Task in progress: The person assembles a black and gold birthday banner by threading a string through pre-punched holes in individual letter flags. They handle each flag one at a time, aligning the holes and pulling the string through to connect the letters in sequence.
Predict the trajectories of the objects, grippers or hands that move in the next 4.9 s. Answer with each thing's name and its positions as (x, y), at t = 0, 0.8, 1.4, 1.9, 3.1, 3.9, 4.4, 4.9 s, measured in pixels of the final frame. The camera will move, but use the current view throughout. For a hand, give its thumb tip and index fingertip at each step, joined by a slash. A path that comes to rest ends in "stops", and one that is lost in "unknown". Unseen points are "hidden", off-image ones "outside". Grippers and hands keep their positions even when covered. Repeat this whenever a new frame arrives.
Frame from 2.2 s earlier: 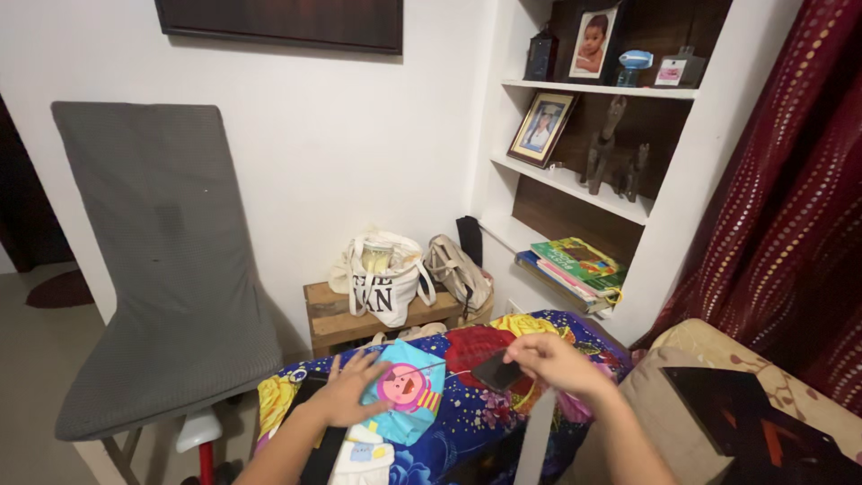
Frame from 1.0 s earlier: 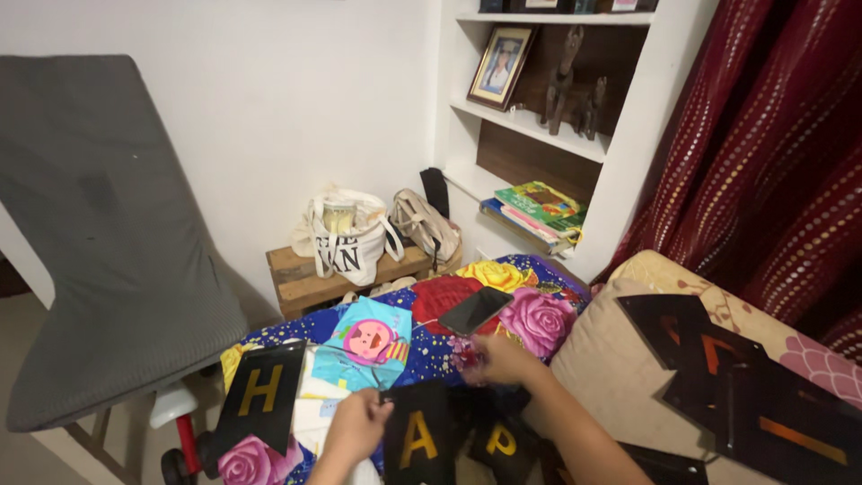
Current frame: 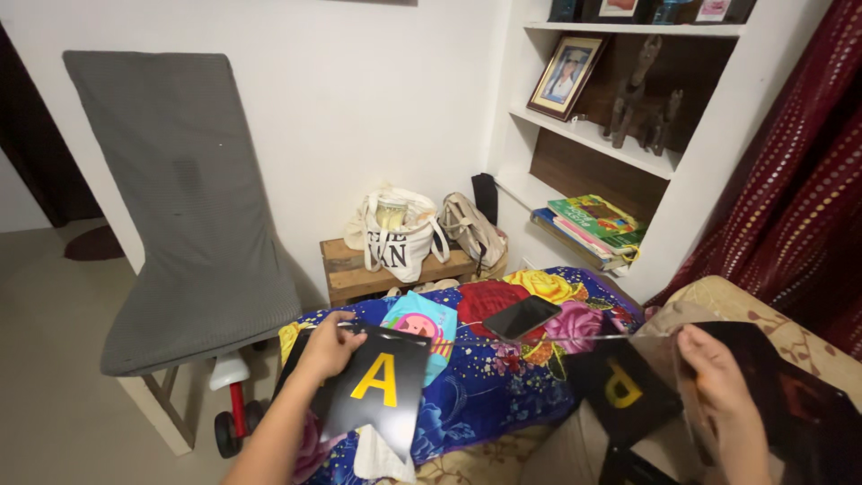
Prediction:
black flag with gold A: (377, 383) (423, 462) stops
black flag with gold P: (622, 387) (568, 409) (536, 352) (530, 332) hidden hidden hidden (473, 449)
black flag with gold P: (694, 397) (628, 403) (577, 407) (709, 361) (645, 393) (637, 386) (593, 375) (523, 438)
black flag with gold Y: hidden hidden hidden (701, 434) (681, 458) (660, 478) (741, 453) outside
black flag with gold B: hidden hidden hidden hidden hidden outside outside (752, 462)
thin banner string: (539, 339) (532, 344) (599, 345) (669, 284) (611, 344) (657, 341) (687, 359) (719, 351)
left hand: (362, 339)/(347, 320) (541, 367)/(533, 351) (534, 313)/(534, 313) (511, 294)/(514, 297) (598, 373)/(576, 372) (593, 353)/(606, 358) (554, 344)/(558, 361) (500, 406)/(495, 414)
right hand: (684, 338)/(667, 335) (535, 354)/(535, 351) (590, 354)/(591, 365) (765, 281)/(765, 288) (610, 317)/(619, 332) (692, 435)/(670, 423) (731, 402)/(713, 406) (811, 339)/(780, 346)

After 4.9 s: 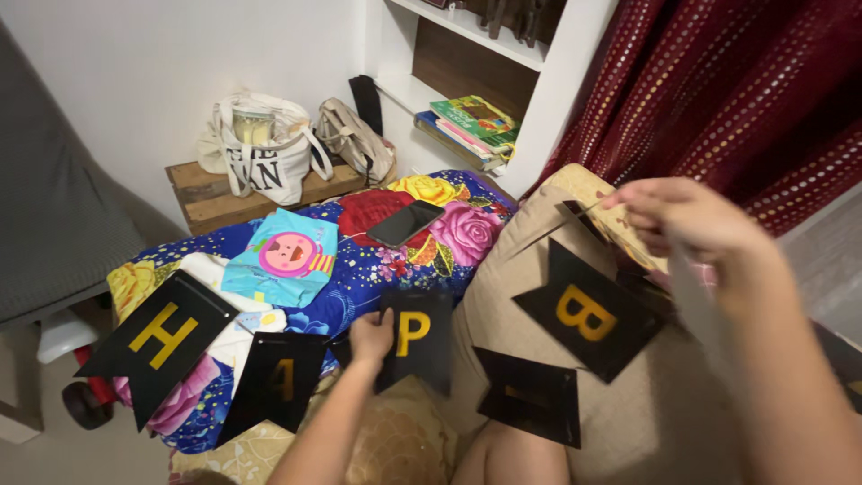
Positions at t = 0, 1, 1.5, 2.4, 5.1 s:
black flag with gold P: (414, 335) (419, 365) stops
black flag with gold Y: (694, 296) (471, 304) (493, 249) (473, 231) hidden
black flag with gold B: (586, 314) (510, 358) (529, 333) (566, 284) hidden
thin banner string: (566, 225) (486, 257) (510, 192) (544, 196) hidden
left hand: (391, 311)/(388, 319) (445, 284)/(455, 283) (462, 223)/(474, 217) (426, 206)/(452, 214) (650, 296)/(604, 232)
right hand: (634, 203)/(612, 213) (506, 271)/(493, 269) (510, 318)/(504, 316) (631, 258)/(626, 253) unknown

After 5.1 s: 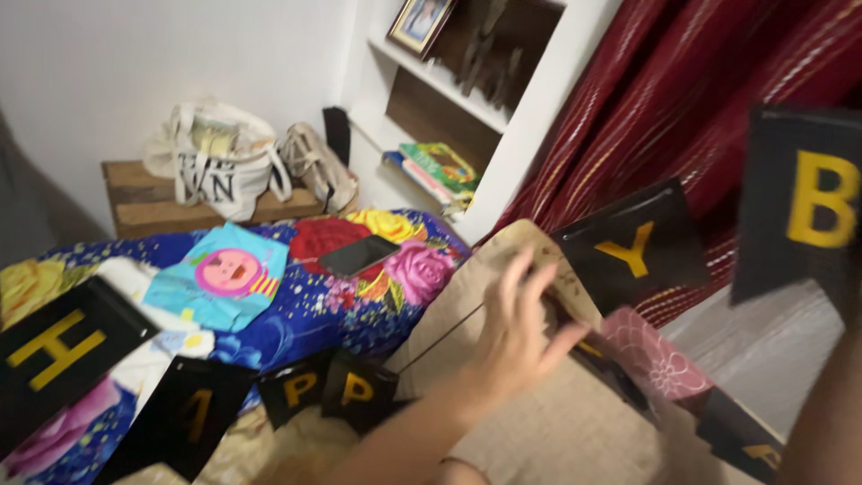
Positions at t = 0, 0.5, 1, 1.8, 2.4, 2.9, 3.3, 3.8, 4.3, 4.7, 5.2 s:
black flag with gold Y: hidden (524, 277) (417, 353) (404, 342) (404, 342) (404, 342) hidden hidden hidden hidden hidden
black flag with gold B: hidden (823, 122) (830, 104) (601, 295) (521, 299) (566, 341) (461, 341) (415, 380) stops
black flag with gold I: (418, 411) (418, 411) (418, 411) (418, 411) (418, 411) (418, 411) (418, 411) (418, 411) (418, 411) (418, 411) (395, 432)
thin banner string: hidden (574, 192) (490, 259) (539, 237) (586, 239) (664, 255) (605, 264) (525, 278) (468, 312) (446, 335) (449, 340)
left hand: (578, 333)/(542, 269) (491, 270)/(490, 264) (391, 330)/(387, 326) (467, 262)/(475, 255) (438, 242)/(444, 239) (491, 273)/(494, 283) (414, 289)/(411, 296) (454, 283)/(449, 250) (456, 316)/(440, 328) (443, 330)/(452, 360) (434, 341)/(433, 358)

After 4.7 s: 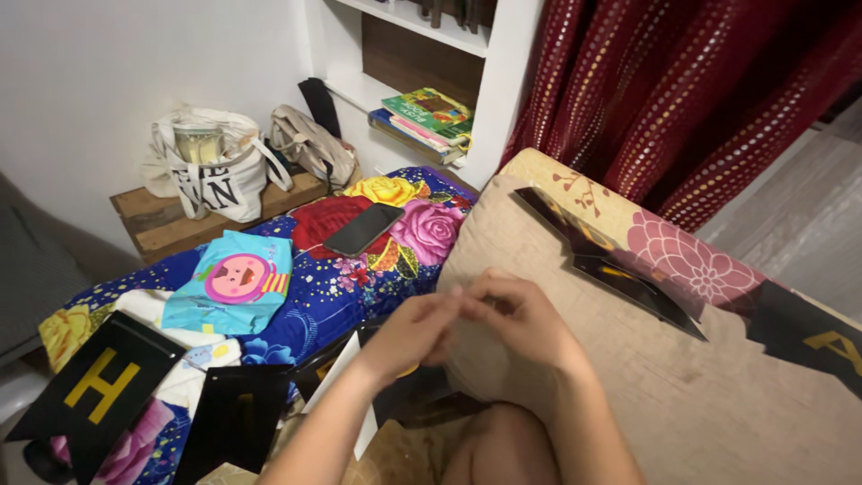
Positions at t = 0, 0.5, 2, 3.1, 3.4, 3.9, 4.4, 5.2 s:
black flag with gold I: (428, 401) (431, 405) (563, 348) (543, 343) (534, 347) (513, 353) (480, 331) (486, 328)
thin banner string: (461, 296) (465, 301) (505, 311) (500, 299) (511, 300) (500, 304) (584, 316) (490, 306)
left hand: (454, 293)/(472, 320) (449, 305)/(453, 322) (495, 312)/(499, 318) (496, 302)/(506, 314) (501, 301)/(504, 309) (490, 306)/(497, 311) (433, 295)/(435, 290) (441, 305)/(426, 279)
right hand: (471, 308)/(465, 304) (461, 408)/(461, 389) (561, 316)/(552, 298) (542, 308)/(536, 291) (531, 316)/(540, 288) (513, 317)/(517, 305) (683, 328)/(668, 317) (522, 317)/(514, 327)

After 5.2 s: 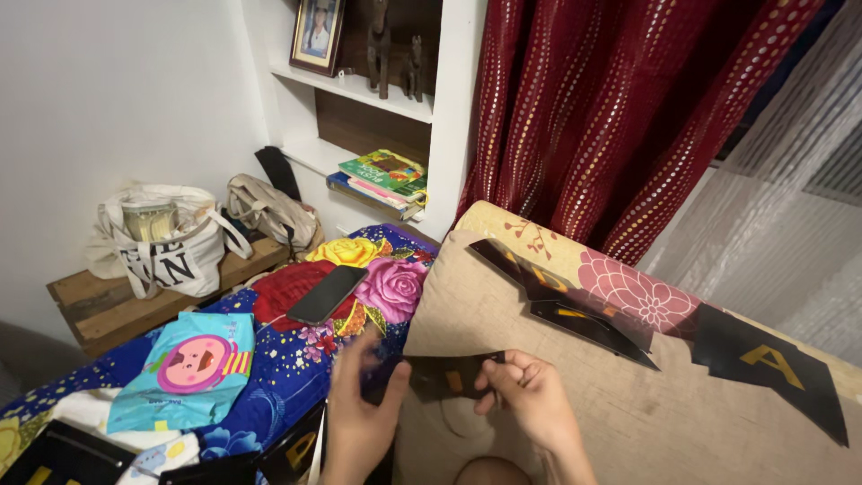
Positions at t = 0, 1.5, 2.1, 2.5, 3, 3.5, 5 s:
black flag with gold I: (453, 381) (466, 414) (469, 415) (475, 419) (503, 415) (506, 425) (414, 457)
thin banner string: (455, 357) (483, 355) (490, 359) (491, 359) (501, 360) (503, 369) (446, 310)
left hand: (405, 364)/(387, 339) (477, 354)/(472, 348) (485, 361)/(483, 354) (481, 360)/(485, 360) (493, 369)/(501, 354) (496, 372)/(498, 363) (531, 178)/(531, 211)
right hand: (487, 364)/(481, 376) (487, 369)/(488, 372) (493, 370)/(495, 381) (496, 369)/(505, 384) (505, 371)/(507, 380) (509, 375)/(508, 385) (550, 154)/(528, 174)

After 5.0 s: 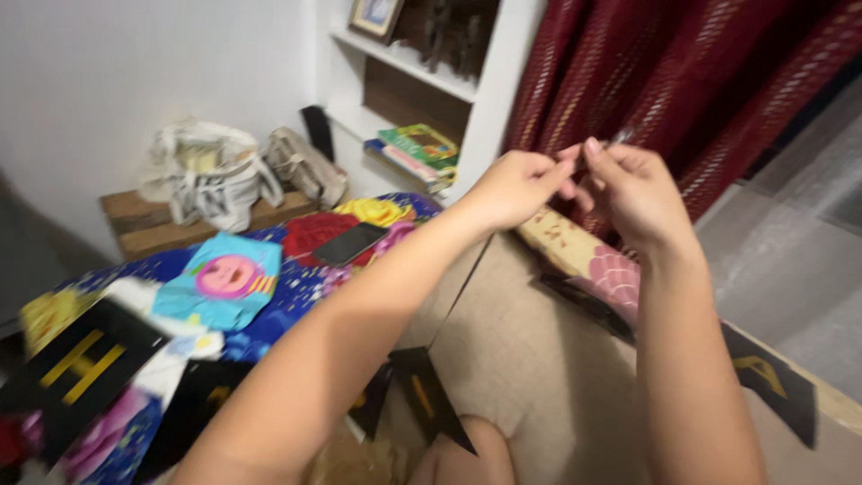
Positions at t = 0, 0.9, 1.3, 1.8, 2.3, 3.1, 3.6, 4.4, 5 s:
black flag with gold R: (525, 246) (525, 246) (525, 246) (512, 245) (519, 236) (517, 274) (503, 297) (450, 310) (464, 291)
thin banner string: (470, 276) hidden hidden (532, 265) (493, 229) (439, 235) (435, 241) (440, 259) (412, 274)
left hand: (573, 163)/(566, 197) (549, 286)/(542, 287) (538, 329)/(530, 304) (520, 259)/(528, 272) (476, 228)/(485, 242) (438, 225)/(446, 236) (444, 239)/(445, 247) (445, 258)/(447, 275) (431, 256)/(437, 265)
right hand: (595, 143)/(569, 161) (539, 371)/(556, 344) (581, 394)/(597, 374) (524, 265)/(503, 223) (524, 215)/(519, 201) (563, 245)/(561, 240) (547, 276)/(545, 270) (455, 276)/(462, 256) (450, 280)/(454, 275)

